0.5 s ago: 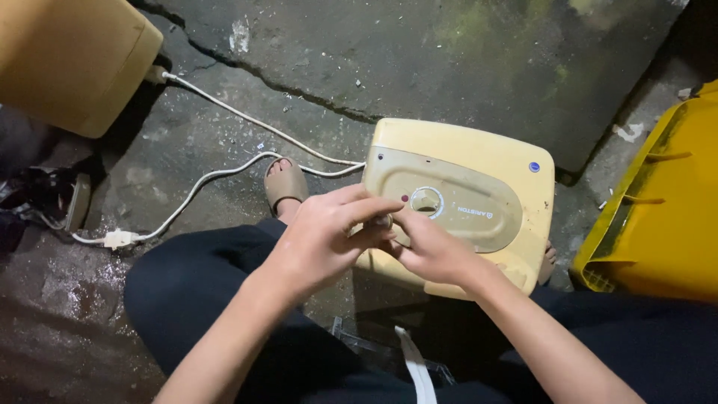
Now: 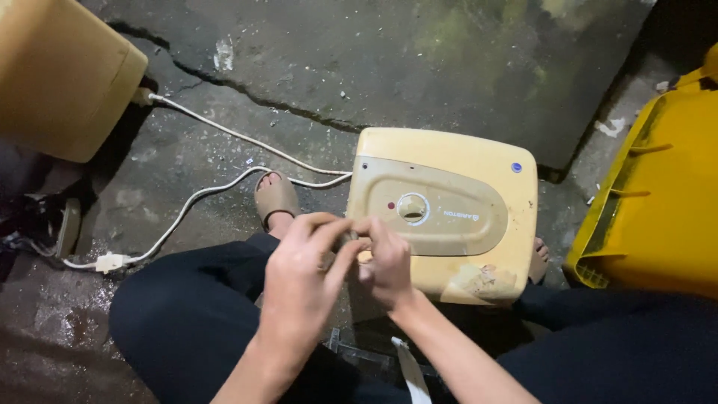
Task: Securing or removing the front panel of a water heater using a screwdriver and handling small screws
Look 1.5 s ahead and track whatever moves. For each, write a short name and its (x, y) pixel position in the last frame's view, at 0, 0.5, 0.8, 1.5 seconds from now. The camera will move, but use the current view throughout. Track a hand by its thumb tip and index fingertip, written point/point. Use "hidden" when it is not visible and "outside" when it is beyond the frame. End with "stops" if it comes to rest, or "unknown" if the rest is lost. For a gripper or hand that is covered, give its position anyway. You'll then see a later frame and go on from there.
small metal fitting: (348, 251) (357, 266) (369, 271) (363, 245)
left hand: (359, 243)/(351, 221) (365, 279)/(380, 263) (379, 285)/(397, 261) (371, 275)/(391, 260)
right hand: (362, 274)/(355, 235) (349, 269)/(338, 222) (383, 271)/(369, 249) (344, 236)/(352, 225)

